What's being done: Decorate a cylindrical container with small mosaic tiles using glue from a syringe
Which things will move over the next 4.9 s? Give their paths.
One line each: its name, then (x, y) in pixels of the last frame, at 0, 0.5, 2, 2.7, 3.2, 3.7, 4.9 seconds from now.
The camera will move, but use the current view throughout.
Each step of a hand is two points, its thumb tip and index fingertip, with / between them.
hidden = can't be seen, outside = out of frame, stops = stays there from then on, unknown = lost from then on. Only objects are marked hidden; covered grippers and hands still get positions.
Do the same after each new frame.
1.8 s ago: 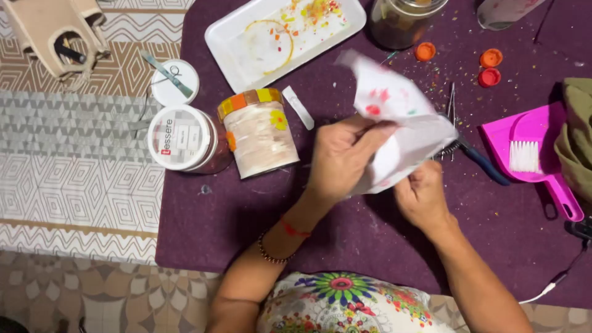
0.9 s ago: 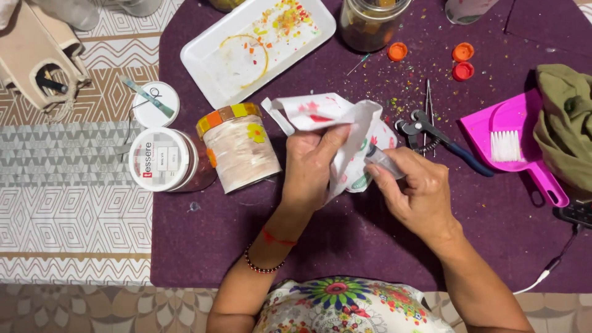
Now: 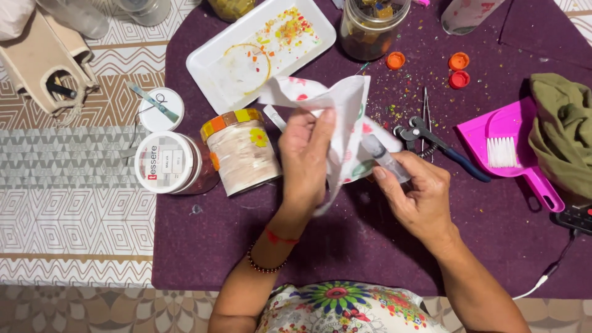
white printed paper towel: (340, 125) (386, 118) (509, 106) stops
clear plastic syringe: (386, 159) (410, 170) (326, 106) (328, 134) (337, 140) (347, 144) (341, 145)
thin needle with green hub: (362, 69) hidden hidden (360, 71) (347, 101) (365, 99) (346, 112)
left hand: (328, 114)/(331, 112) (362, 95)/(368, 90) (333, 120)/(321, 94) (335, 137)/(325, 112) (340, 144)/(346, 131) (355, 152)/(355, 127) (348, 151)/(343, 127)
right hand: (379, 168)/(381, 167) (406, 180)/(388, 189) (372, 71)/(363, 64) (376, 75)/(374, 71) (373, 84)/(375, 65) (378, 80)/(379, 68) (352, 100)/(352, 95)

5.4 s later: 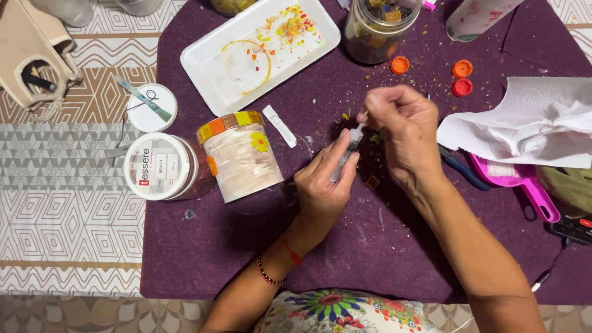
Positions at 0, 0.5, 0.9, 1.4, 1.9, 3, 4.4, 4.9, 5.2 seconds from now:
clear plastic syringe: (347, 154) (347, 154) (351, 166) (347, 155) (352, 145) (351, 154) (313, 220) (247, 129) (229, 137)
thin needle with green hub: (362, 123) (362, 121) (374, 123) (365, 126) (367, 124) (379, 113) (337, 94) stops
left hand: (354, 152)/(348, 131) (354, 151)/(344, 130) (343, 156)/(370, 158) (354, 154)/(346, 129) (349, 149)/(350, 133) (358, 160)/(354, 138) (302, 206)/(315, 200) (255, 219)/(250, 217) (240, 219)/(244, 210)
right hand: (370, 100)/(369, 99) (365, 109)/(368, 104) (380, 111)/(379, 105) (365, 119)/(374, 112) (370, 109)/(374, 108) (388, 89)/(399, 87) (335, 243)/(311, 249) (274, 118)/(235, 110) (238, 97)/(233, 147)

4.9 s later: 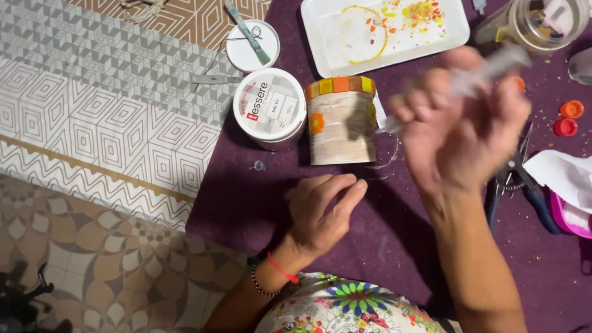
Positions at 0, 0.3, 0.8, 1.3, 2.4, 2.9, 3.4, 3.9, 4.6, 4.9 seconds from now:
clear plastic syringe: (458, 88) (408, 93) (398, 94) (395, 92) (471, 78) (453, 164) (443, 165) (434, 165) (451, 169) (389, 182)
left hand: (359, 188)/(363, 184) (345, 183)/(352, 175) (343, 173)/(345, 172) (342, 174)/(344, 173) (344, 177)/(346, 176) (425, 206)/(431, 201) (420, 206)/(429, 205) (422, 205)/(428, 205) (365, 205)/(370, 192) (344, 166)/(330, 187)
right hand: (512, 83)/(455, 64) (451, 52)/(405, 105) (422, 61)/(390, 76) (413, 62)/(387, 77) (570, 60)/(472, 66) (448, 169)/(452, 163) (439, 169)/(441, 165) (430, 169)/(436, 166) (448, 168)/(447, 154) (370, 165)/(362, 157)

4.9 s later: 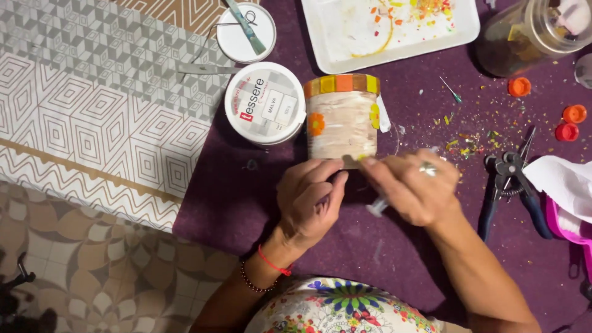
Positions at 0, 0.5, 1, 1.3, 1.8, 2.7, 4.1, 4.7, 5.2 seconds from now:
clear plastic syringe: (393, 191) (383, 170) (392, 172) (388, 170) (387, 170) (469, 128) (414, 88) (417, 103) (400, 116)
small round yellow mosaic tile: (362, 158) (351, 142) stops
left hand: (345, 171)/(329, 194) (342, 166)/(334, 182) (340, 167)/(333, 183) (339, 166)/(334, 182) (340, 166)/(335, 183) (348, 171)/(327, 189) (342, 167)/(338, 180) (342, 167)/(338, 178) (341, 169)/(334, 182)
right hand: (374, 172)/(366, 163) (363, 153)/(351, 147) (362, 153)/(351, 149) (361, 147)/(344, 138) (359, 152)/(345, 139) (539, 155)/(451, 104) (438, 53)/(404, 52) (438, 70)/(405, 74) (417, 84)/(384, 94)

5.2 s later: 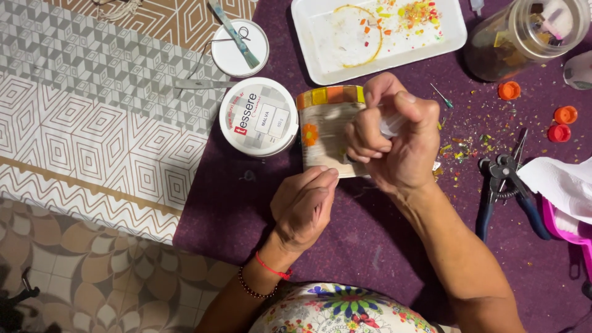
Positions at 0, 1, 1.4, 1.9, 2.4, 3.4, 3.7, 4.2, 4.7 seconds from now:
clear plastic syringe: (387, 128) (370, 99) (375, 97) (361, 106) (356, 112) (385, 98) (399, 101) (404, 123) (399, 130)
left hand: (335, 178)/(328, 191) (336, 180)/(328, 193) (336, 180)/(328, 193) (336, 181)/(328, 194) (336, 180)/(330, 193) (336, 180)/(334, 191) (334, 181)/(338, 183) (334, 183)/(335, 187) (335, 183)/(334, 192)
right hand: (401, 98)/(370, 107) (374, 64)/(354, 74) (382, 60)/(361, 72) (362, 66)/(342, 85) (355, 76)/(335, 94) (387, 59)/(372, 69) (407, 67)/(388, 72) (417, 91)/(394, 98) (414, 100)/(393, 105)

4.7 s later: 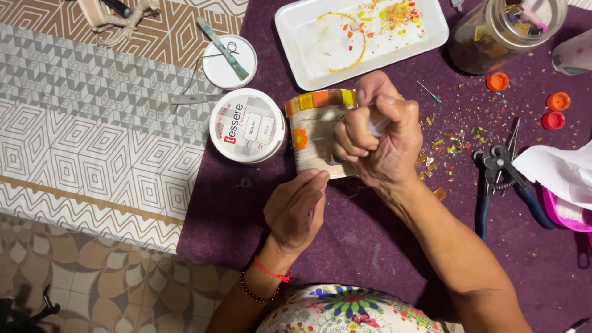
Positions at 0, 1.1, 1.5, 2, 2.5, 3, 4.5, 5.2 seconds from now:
white printed paper towel: (557, 173) (557, 173) (557, 173) (557, 173) outside (575, 123) (516, 102) (549, 111)
clear plastic syringe: (372, 127) (382, 103) (403, 92) (527, 149) outside outside (548, 182) (528, 204)
left hand: (323, 183)/(322, 192) (325, 184)/(318, 194) (321, 186)/(326, 188) (440, 219)/(447, 212) (585, 154)/(572, 153) outside/(589, 132) (535, 119)/(530, 124) (503, 170)/(498, 152)
right hand: (382, 98)/(364, 104) (391, 71)/(375, 76) (461, 47)/(426, 54) (585, 147)/(527, 132) outside outside (545, 190)/(559, 175) (548, 211)/(546, 195)

